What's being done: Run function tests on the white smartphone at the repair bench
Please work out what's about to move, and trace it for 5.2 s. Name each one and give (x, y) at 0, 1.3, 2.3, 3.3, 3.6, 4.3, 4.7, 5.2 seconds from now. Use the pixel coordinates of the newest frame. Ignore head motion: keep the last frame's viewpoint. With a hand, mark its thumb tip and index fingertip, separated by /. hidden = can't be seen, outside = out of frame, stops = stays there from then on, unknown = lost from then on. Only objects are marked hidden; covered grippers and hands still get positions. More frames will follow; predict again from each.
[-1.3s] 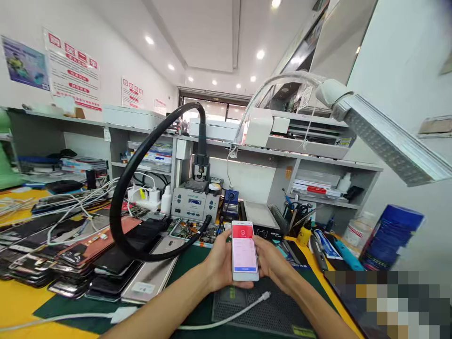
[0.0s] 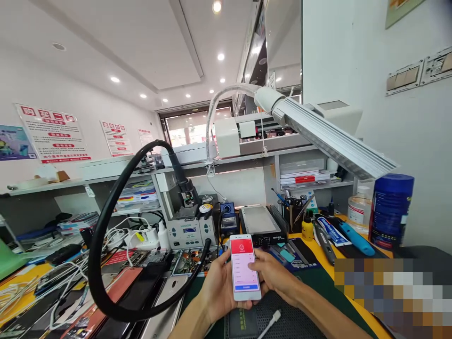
left hand: (235, 248)/(257, 260) (236, 250)/(253, 261) (235, 252)/(257, 262) (236, 253)/(257, 264) (239, 255)/(257, 265) (239, 257)/(257, 266) stops
right hand: (247, 266)/(240, 256) (252, 285)/(238, 255) (248, 289)/(240, 261) stops

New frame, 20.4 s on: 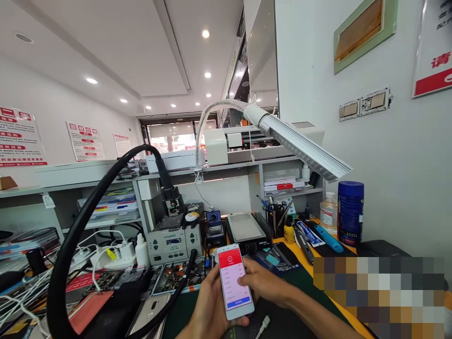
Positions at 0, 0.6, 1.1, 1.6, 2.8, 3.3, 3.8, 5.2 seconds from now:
right hand: (239, 286)/(228, 271) (239, 290)/(229, 271) (241, 290)/(228, 271) (243, 296)/(228, 272) (244, 300)/(228, 271) (234, 276)/(229, 270) (235, 272)/(230, 269) (236, 281)/(229, 271)

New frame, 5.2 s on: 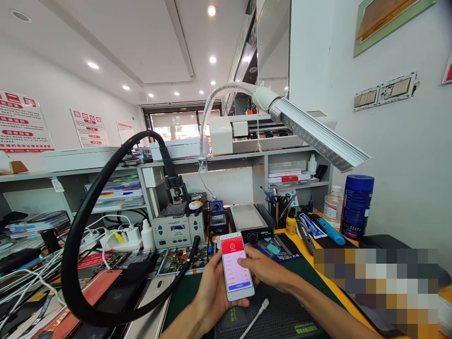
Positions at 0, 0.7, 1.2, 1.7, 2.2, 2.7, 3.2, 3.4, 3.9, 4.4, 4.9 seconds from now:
left hand: (227, 248)/(247, 256) (227, 247)/(248, 256) (224, 246)/(247, 254) (225, 246)/(247, 254) (225, 246)/(246, 254) (226, 247)/(246, 256) (229, 247)/(246, 254) (229, 248)/(246, 254) (227, 247)/(246, 258) (218, 244)/(243, 252) (217, 244)/(243, 250)
right hand: (238, 266)/(231, 257) (241, 276)/(230, 257) (240, 243)/(228, 256) (244, 234)/(226, 251) (241, 241)/(228, 256) (239, 245)/(229, 260) (242, 239)/(228, 254) (243, 238)/(228, 253) (245, 234)/(227, 250) (242, 260)/(230, 254) (243, 271)/(230, 255)

